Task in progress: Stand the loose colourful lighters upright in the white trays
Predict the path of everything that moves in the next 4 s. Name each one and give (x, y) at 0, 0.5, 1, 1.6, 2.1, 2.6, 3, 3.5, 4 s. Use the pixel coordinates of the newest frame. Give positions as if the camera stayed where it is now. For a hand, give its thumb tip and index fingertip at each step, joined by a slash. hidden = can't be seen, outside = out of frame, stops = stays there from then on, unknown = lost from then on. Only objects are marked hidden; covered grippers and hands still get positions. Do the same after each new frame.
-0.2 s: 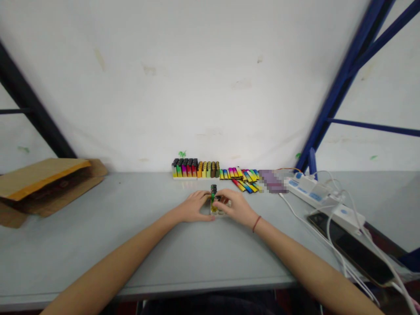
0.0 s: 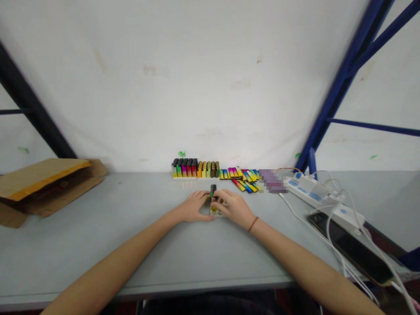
red-yellow lighter: (239, 186) (238, 185) (237, 188) (243, 178) (245, 184) (247, 184) (246, 185) (243, 185) (229, 201)
right hand: (213, 204)/(211, 199) (238, 187)/(239, 190) (241, 193)/(238, 191) (239, 176)/(242, 183) (243, 176)/(241, 185) (251, 175)/(242, 183) (245, 181)/(239, 179) (246, 178)/(241, 180) (224, 190)/(224, 194)

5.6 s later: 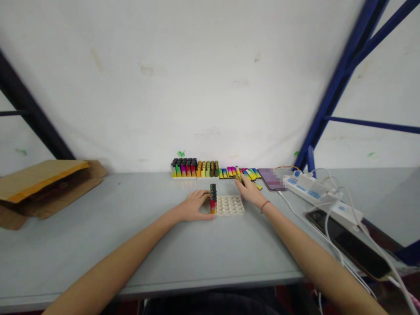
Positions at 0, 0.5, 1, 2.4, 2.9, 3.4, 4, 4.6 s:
blue-yellow lighter: (239, 177) (242, 174) (246, 176) (246, 185) (246, 185) (235, 187) (222, 191) (219, 192)
right hand: (236, 181)/(237, 184) (239, 178)/(245, 176) (239, 174)/(241, 177) (246, 175)/(246, 183) (246, 175)/(246, 185) unknown

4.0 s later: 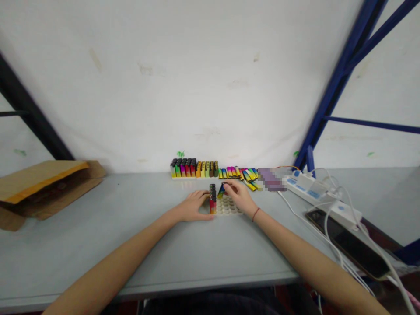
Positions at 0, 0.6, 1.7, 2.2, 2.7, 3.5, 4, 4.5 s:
right hand: (224, 185)/(221, 184) (219, 192)/(217, 190) (248, 186)/(249, 186) (245, 189)/(243, 187) unknown

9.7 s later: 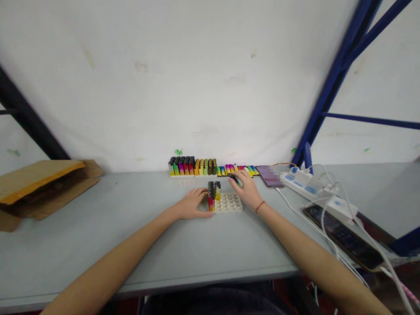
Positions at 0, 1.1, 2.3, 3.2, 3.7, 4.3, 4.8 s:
blue-yellow lighter: (236, 179) (219, 196) stops
right hand: (231, 180)/(230, 178) (218, 194)/(217, 190) (241, 183)/(237, 180) (235, 179)/(234, 178) (241, 171)/(242, 187) (246, 171)/(238, 182) (244, 173)/(238, 181)

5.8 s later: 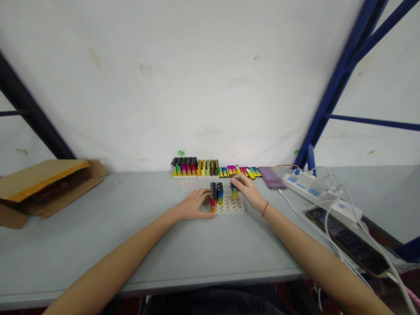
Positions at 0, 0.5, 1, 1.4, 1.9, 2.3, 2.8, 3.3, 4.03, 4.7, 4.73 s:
blue-yellow lighter: (235, 190) (222, 200) stops
red-yellow lighter: hidden hidden (238, 173) (235, 181) (221, 188) stops
multicoloured lighter: hidden hidden hidden hidden (241, 183) (233, 187) (232, 188) (228, 187) stops
blue-yellow lighter: hidden hidden hidden hidden (253, 177) (243, 179) (235, 180) stops
dark gold lighter: hidden hidden hidden hidden hidden hidden hidden (240, 185) (242, 175) (248, 183) (248, 183)
right hand: (232, 179)/(233, 182) (222, 196)/(221, 192) (242, 169)/(241, 169) (242, 176)/(242, 177) (238, 186)/(242, 180) (237, 188)/(236, 185) (239, 189)/(235, 184) (238, 187)/(239, 186) (240, 177)/(240, 182) (249, 175)/(248, 185) (249, 175)/(247, 185)

